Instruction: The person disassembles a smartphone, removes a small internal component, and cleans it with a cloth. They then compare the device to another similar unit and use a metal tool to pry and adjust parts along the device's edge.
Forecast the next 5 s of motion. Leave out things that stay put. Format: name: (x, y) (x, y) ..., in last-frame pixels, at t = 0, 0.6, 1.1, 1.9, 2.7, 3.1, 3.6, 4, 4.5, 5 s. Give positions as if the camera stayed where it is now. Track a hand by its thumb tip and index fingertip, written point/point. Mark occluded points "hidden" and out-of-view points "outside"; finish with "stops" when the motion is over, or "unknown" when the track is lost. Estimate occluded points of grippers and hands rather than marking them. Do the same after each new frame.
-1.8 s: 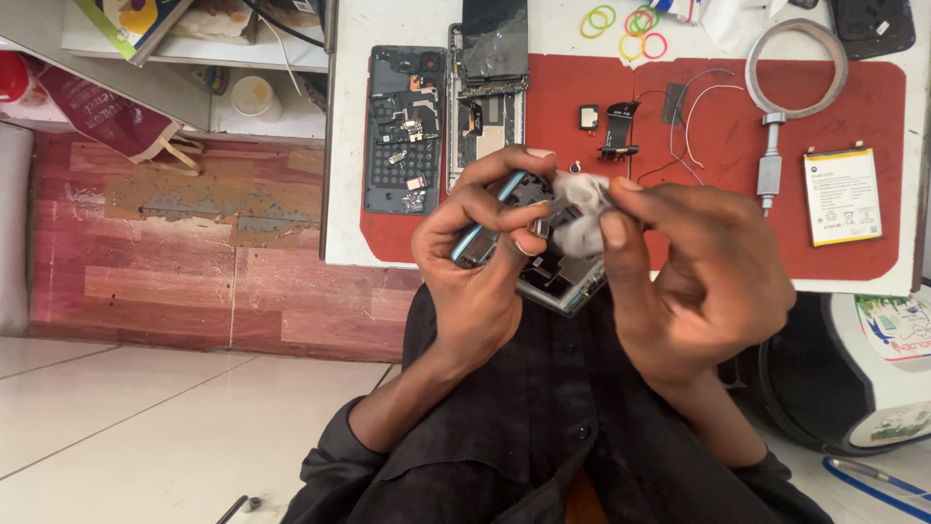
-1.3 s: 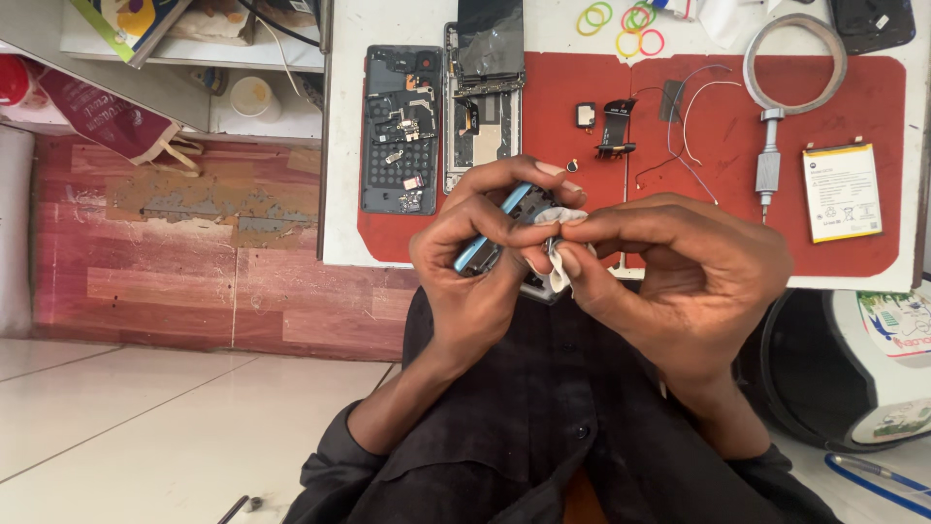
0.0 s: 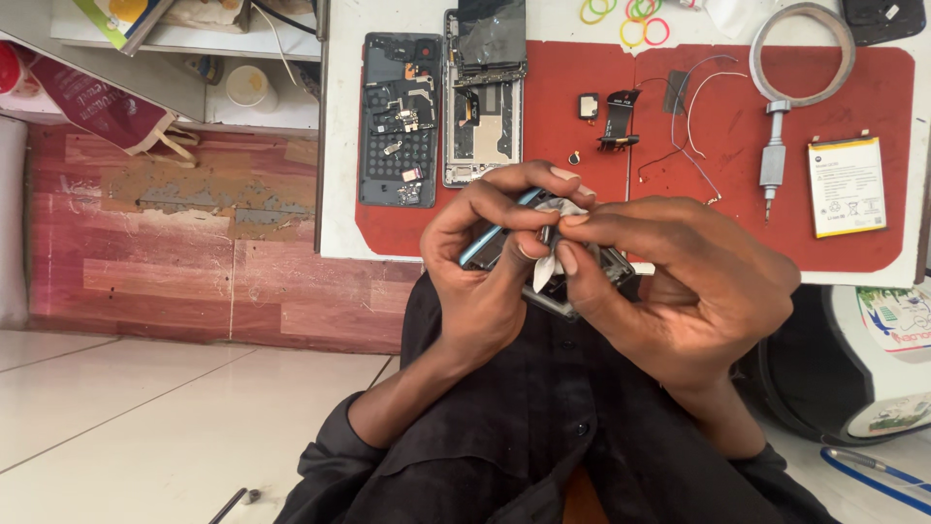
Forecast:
phone frame with blue film: (535, 256) (524, 263) (522, 268) (535, 269) (551, 281) (522, 249) (512, 243) (537, 270) (525, 263) (537, 270)
stained white cleaning cloth: (551, 240) (560, 254) (555, 265) (567, 225) (570, 226) (565, 221) (572, 244) (565, 242) (563, 234) (568, 221)
tiny phone component: (547, 236) (558, 251) (552, 256) (556, 229) hidden hidden hidden (535, 233) (531, 232) (525, 226)
left hand: (548, 237)/(545, 238) (559, 236)/(554, 250) (555, 242)/(547, 258) (553, 235)/(557, 220) (541, 230)/(558, 221) (550, 232)/(561, 225) (547, 245)/(570, 242) (539, 249)/(549, 232) (528, 244)/(544, 231) (520, 244)/(539, 225)
right hand: (569, 238)/(596, 215) (571, 255)/(598, 232) (566, 263)/(594, 240) (570, 231)/(590, 208) (593, 221)/(620, 196) (577, 235)/(585, 204) (590, 249)/(585, 253) (581, 239)/(569, 223) (576, 223)/(559, 219) (575, 245)/(583, 209)

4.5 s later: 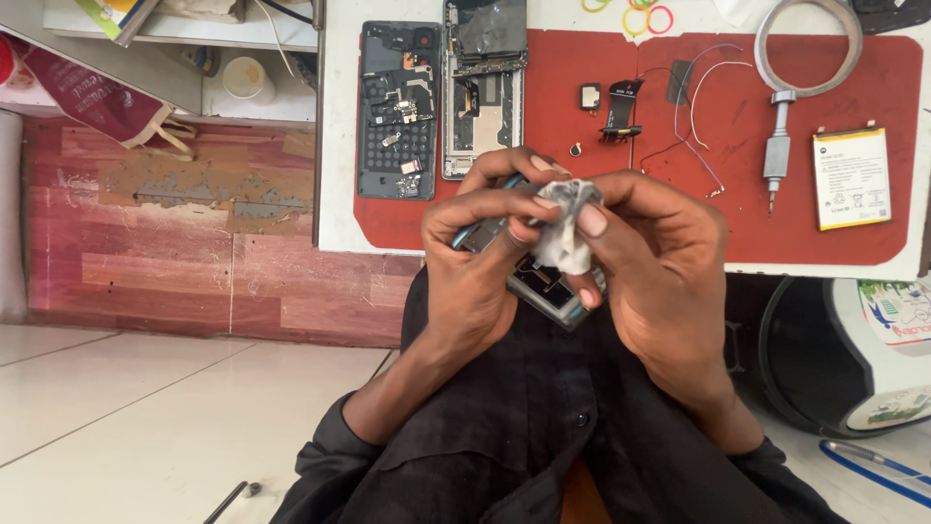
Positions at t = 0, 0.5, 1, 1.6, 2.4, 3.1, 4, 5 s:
phone frame with blue film: (527, 253) (539, 260) (521, 247) (511, 240) (504, 247) (532, 251) (498, 243) (478, 223)
stained white cleaning cloth: (566, 223) (572, 210) (578, 215) (594, 238) (599, 223) (622, 172) (802, 123) (725, 28)
tiny phone component: (532, 221) (525, 215) (547, 236) hidden hidden hidden (534, 264) (524, 249)
left hand: (530, 234)/(546, 220) (522, 233)/(541, 214) (548, 248)/(553, 229) (562, 254)/(556, 265) (559, 276)/(564, 236) (567, 204)/(568, 186) (448, 152)/(439, 136) (395, 125)/(431, 144)
right hand: (579, 212)/(562, 208) (578, 234)/(586, 198) (579, 238)/(588, 221) (597, 273)/(622, 236) (576, 269)/(609, 249) (651, 180)/(651, 163) (857, 121)/(841, 117) (550, 262)/(536, 236)

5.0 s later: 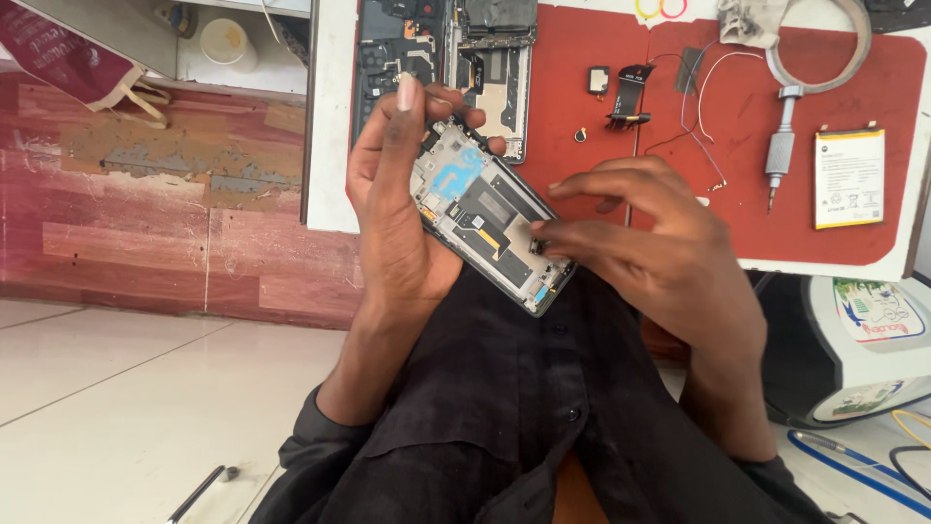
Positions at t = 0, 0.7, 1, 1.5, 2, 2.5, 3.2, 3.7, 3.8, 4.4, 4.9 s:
phone frame with blue film: (484, 213) (327, 206) (258, 203) (299, 198) (431, 204) (498, 170) (554, 220) (570, 233) (570, 234) (554, 221) (525, 179)
tiny phone component: (537, 243) (504, 183) (422, 157) (413, 164) hidden hidden (418, 167) (418, 167) (418, 167) (418, 167) hidden
metal tweezers: (640, 196) (640, 196) (640, 196) (640, 196) (640, 196) (640, 196) (687, 180) (727, 167) (728, 165) (713, 162) (693, 176)
left hand: (399, 100)/(438, 124) (195, 115)/(241, 137) (82, 136)/(151, 158) (142, 109)/(203, 134) (328, 94)/(342, 67) (322, 115)/(460, 8) (408, 94)/(609, 49) (430, 98)/(635, 80) (434, 97)/(634, 82) (438, 96)/(600, 78) (411, 71)/(545, 45)
right hand: (555, 256)/(543, 229) (508, 192)/(518, 173) (437, 170)/(445, 151) (428, 174)/(426, 131) (536, 258)/(502, 214) (599, 281)/(577, 202) (641, 215)/(633, 183) (733, 156)/(764, 158) (739, 149)/(772, 154) (721, 163)/(729, 158) (714, 174)/(710, 154)

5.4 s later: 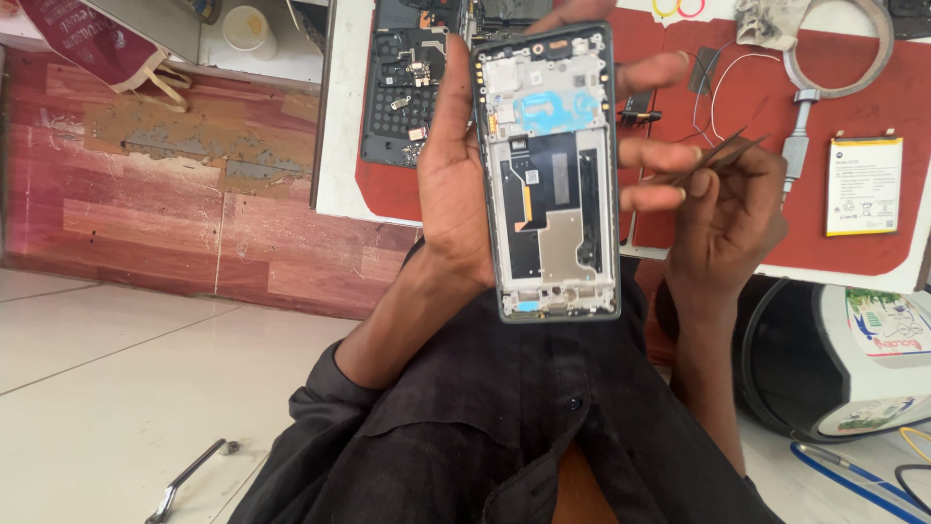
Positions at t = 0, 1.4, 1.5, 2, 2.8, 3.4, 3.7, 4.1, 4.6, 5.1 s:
phone frame with blue film: (550, 175) (375, 151) (378, 151) (407, 163) (420, 164) (421, 167) (421, 170) (447, 181) (444, 183) (458, 189)
metal tweezers: (713, 160) (603, 189) (601, 192) (601, 177) stops
phone frame with green sticker: (503, 57) (503, 57) (503, 57) (503, 57) (503, 57) (503, 57) (503, 57) (480, 30) (486, 14) outside
motherboard with black foil sheet: (512, 13) (512, 13) (512, 13) (502, 1) outside (667, 40) (668, 5) outside stops
black ribbon flex cable: (637, 108) (637, 108) (637, 108) (637, 108) (637, 108) (637, 108) (615, 135) (585, 167) stops
left hand: (445, 48)/(596, 7) (238, 86)/(355, 18) (245, 86)/(360, 20) (295, 78)/(411, 31) (320, 74)/(432, 35) (317, 70)/(432, 32) (322, 69)/(437, 34) (362, 72)/(472, 55) (362, 74)/(471, 58) (378, 69)/(500, 57)
right hand: (708, 168)/(708, 166) (603, 197)/(611, 179) (597, 188)/(609, 174) (514, 19)/outside outside (660, 57)/(686, 35) (653, 70)/outside outside outside outside

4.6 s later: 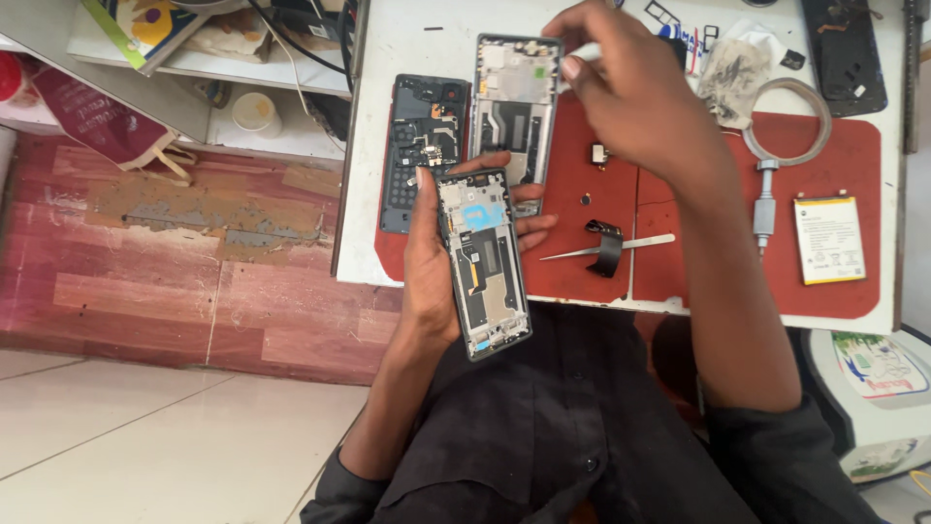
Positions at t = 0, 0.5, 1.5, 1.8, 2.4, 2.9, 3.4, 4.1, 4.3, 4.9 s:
phone frame with blue film: (483, 262) (499, 270) (513, 264) (510, 261) (527, 229) (546, 227) (573, 289) (546, 291) (540, 282) (329, 245)
phone frame with green sticker: (514, 119) (661, 99) (631, 284) (632, 260) (651, 230) (664, 232) (674, 270) (650, 265) (645, 264) (535, 189)
left hand: (414, 175)/(504, 157) (430, 171)/(534, 161) (457, 164)/(555, 166) (451, 163)/(548, 160) (449, 121)/(567, 109) (480, 123)/(594, 124) (530, 187)/(614, 193) (496, 184)/(587, 189) (486, 193)/(567, 182) (228, 175)/(322, 133)
right hand: (568, 64)/(560, 31) (720, 88)/(772, 26) (701, 211)/(664, 209) (697, 221)/(666, 193) (705, 203)/(699, 138) (716, 208)/(706, 145) (735, 241)/(709, 183) (690, 253)/(705, 170) (682, 250)/(701, 167) (546, 150)/(564, 91)

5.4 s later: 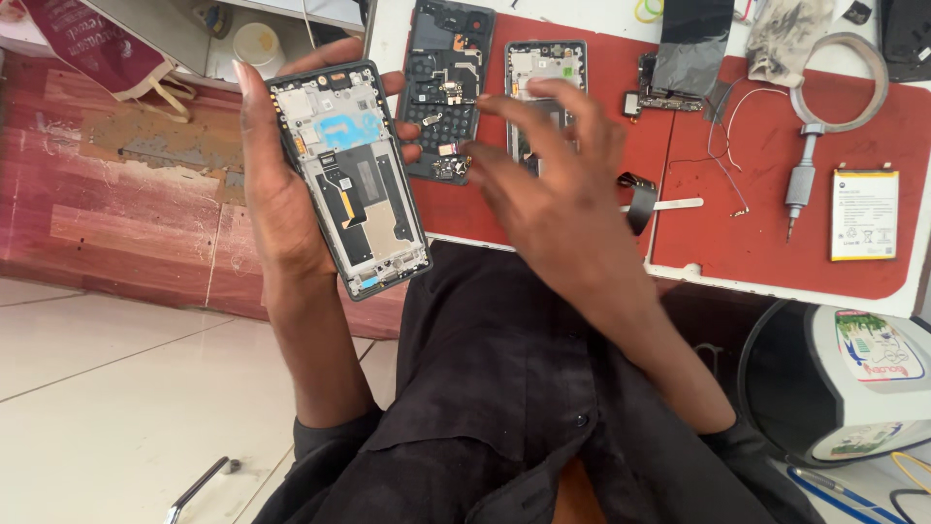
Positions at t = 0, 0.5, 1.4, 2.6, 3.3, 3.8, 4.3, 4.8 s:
phone frame with blue film: (351, 179) (361, 186) (512, 225) (530, 246) stops
tiny phone component: (460, 167) (461, 172) (554, 147) (572, 171) (584, 172) (584, 179) (589, 177) hidden
left hand: (223, 70)/(349, 46) (246, 81)/(364, 54) (463, 117)/(562, 120) (549, 174)/(570, 125) (564, 194)/(568, 133) (582, 203)/(584, 149) (570, 198)/(581, 154) (553, 188)/(565, 145)
right hand: (477, 178)/(475, 151) (465, 181)/(473, 169) (563, 157)/(569, 145) (577, 166)/(589, 121) (603, 172)/(585, 151) (603, 178)/(591, 160) (603, 180)/(593, 157) (609, 169)/(600, 146)

